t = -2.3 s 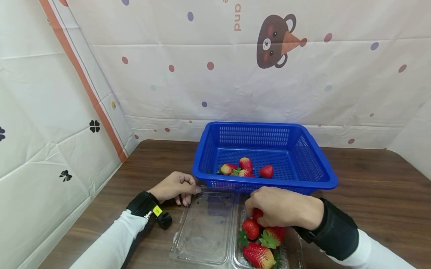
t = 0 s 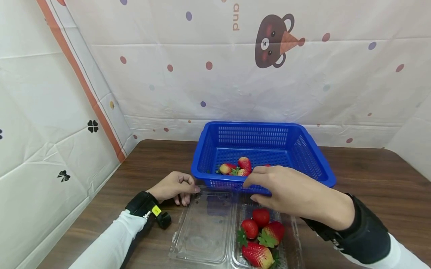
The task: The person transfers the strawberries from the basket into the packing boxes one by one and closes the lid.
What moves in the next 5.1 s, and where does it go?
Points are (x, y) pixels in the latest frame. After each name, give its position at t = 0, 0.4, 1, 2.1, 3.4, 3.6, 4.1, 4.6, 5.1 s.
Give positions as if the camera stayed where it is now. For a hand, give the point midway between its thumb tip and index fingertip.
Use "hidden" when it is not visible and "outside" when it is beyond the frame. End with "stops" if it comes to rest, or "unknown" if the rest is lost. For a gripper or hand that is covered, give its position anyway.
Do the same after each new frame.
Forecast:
right hand: (250, 200) (251, 191) (254, 179) (246, 173) (241, 177) (242, 177) (244, 179) (244, 177) (240, 173)

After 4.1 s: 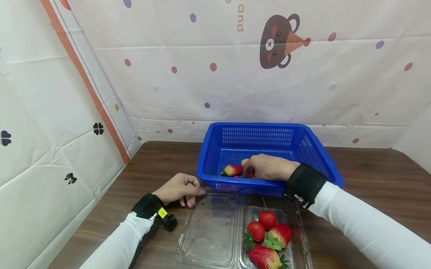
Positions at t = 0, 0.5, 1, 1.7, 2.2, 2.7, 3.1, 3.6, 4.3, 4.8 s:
large red strawberry with yellow shoulder and green leaves: (250, 173) (249, 173) (248, 172) (250, 169) (251, 168) (258, 166) (260, 166) (262, 170) (261, 180) (260, 194)
right hand: (249, 181) (249, 179) (245, 175) (245, 172) (246, 170) (254, 169) (255, 169) (257, 174) (256, 189) (253, 204)

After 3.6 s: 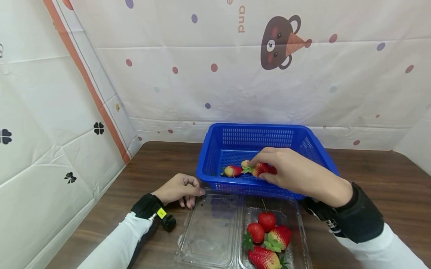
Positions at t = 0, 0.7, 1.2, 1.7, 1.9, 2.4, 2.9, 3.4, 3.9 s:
large red strawberry with yellow shoulder and green leaves: (262, 170) (262, 181) (260, 195) (256, 204) (256, 206) (255, 208) stops
right hand: (257, 175) (256, 189) (253, 204) (252, 214) (252, 216) (251, 217) (253, 218) stops

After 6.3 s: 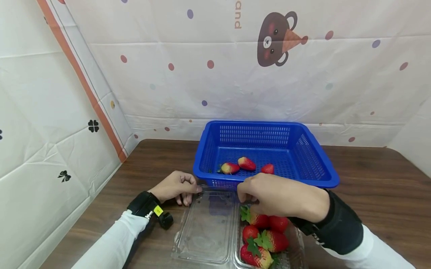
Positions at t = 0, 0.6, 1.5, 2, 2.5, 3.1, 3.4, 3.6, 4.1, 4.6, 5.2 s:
right hand: (250, 210) (250, 180) (259, 166) (260, 169) (261, 165) (264, 159) (262, 158) (261, 159) (261, 158) (260, 153) (262, 163)

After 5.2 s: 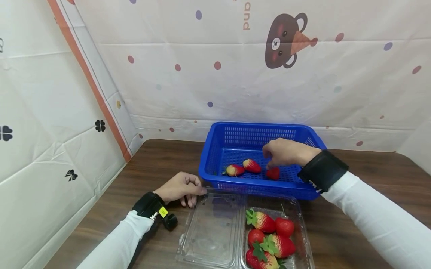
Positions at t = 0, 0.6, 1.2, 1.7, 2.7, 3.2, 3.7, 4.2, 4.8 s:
small deep red strawberry: (273, 173) (273, 173) (272, 171) (272, 169) (271, 162) (274, 156) (275, 154) (276, 154) (277, 144)
right hand: (268, 166) (269, 174) (271, 175) (273, 175) (271, 168) (272, 162) (274, 160) (273, 160) (275, 150)

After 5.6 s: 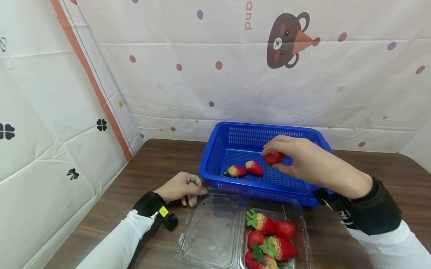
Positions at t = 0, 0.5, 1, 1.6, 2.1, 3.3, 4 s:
small deep red strawberry: (273, 157) (269, 171) (274, 176) (272, 194) (270, 201) (269, 216) (269, 216)
right hand: (271, 164) (267, 178) (271, 184) (268, 205) (267, 212) (267, 227) (267, 228)

